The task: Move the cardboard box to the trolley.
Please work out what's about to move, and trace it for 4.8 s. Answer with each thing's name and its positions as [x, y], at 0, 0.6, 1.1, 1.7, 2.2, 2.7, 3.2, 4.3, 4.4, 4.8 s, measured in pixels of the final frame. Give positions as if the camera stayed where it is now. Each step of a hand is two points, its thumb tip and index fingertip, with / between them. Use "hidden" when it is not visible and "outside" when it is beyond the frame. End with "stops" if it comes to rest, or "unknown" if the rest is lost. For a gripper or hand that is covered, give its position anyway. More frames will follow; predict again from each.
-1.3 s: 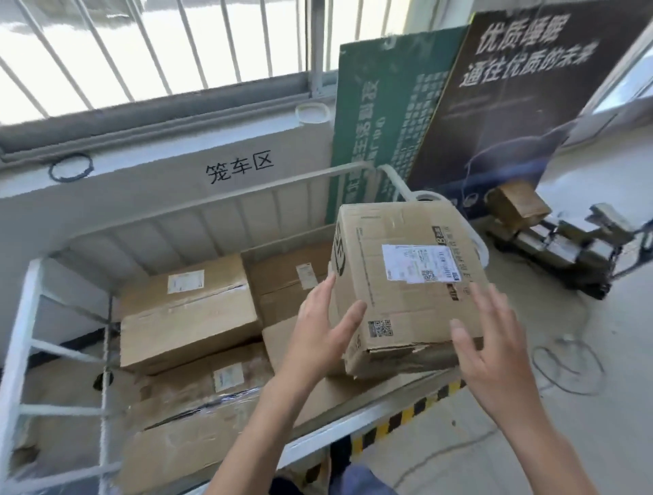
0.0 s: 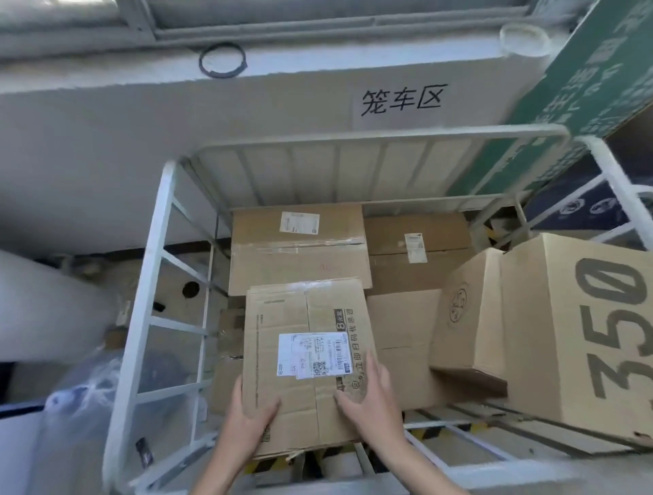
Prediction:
cardboard box with white shipping label and QR code: [308, 362] [331, 342] [330, 342] [330, 342] [330, 342] [330, 342] [330, 342] [322, 349] stops
cardboard shoebox printed 350: [587, 332] [587, 332] [587, 332] [561, 344] [458, 345] [389, 315] [449, 340] [415, 353] [419, 352] [424, 346]
left hand: [282, 401]/[256, 373] [311, 365]/[287, 352] [380, 353]/[370, 332] [609, 366]/[543, 316] [449, 374]/[408, 319] [390, 328]/[371, 297] [438, 359]/[415, 325] [310, 333]/[284, 342] [315, 332]/[293, 341] [316, 340]/[285, 345]
right hand: [334, 389]/[371, 346] [348, 368]/[370, 335] [423, 347]/[413, 324] outside [515, 377]/[553, 356] [443, 315]/[468, 296] [486, 352]/[505, 333] [455, 365]/[466, 340] [457, 364]/[469, 339] [461, 351]/[467, 326]

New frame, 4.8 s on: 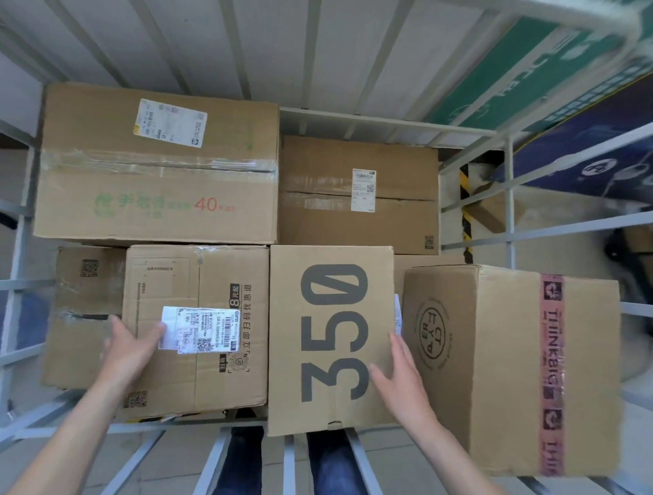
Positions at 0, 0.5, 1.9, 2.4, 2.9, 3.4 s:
cardboard box with white shipping label and QR code: [196, 329] [194, 314] stops
cardboard box with pink THINKBIG tape: [520, 367] [520, 367] [449, 140] [408, 160] [341, 171] [346, 172]
left hand: [167, 323]/[124, 321] [516, 396]/[450, 337] [392, 133]/[379, 103] [353, 177]/[333, 147] [292, 198]/[267, 172] [283, 212]/[262, 184]
right hand: [371, 363]/[390, 325] [570, 392]/[594, 395] [463, 197]/[494, 187] [449, 186]/[470, 170] [370, 206]/[398, 179] [385, 214]/[412, 188]

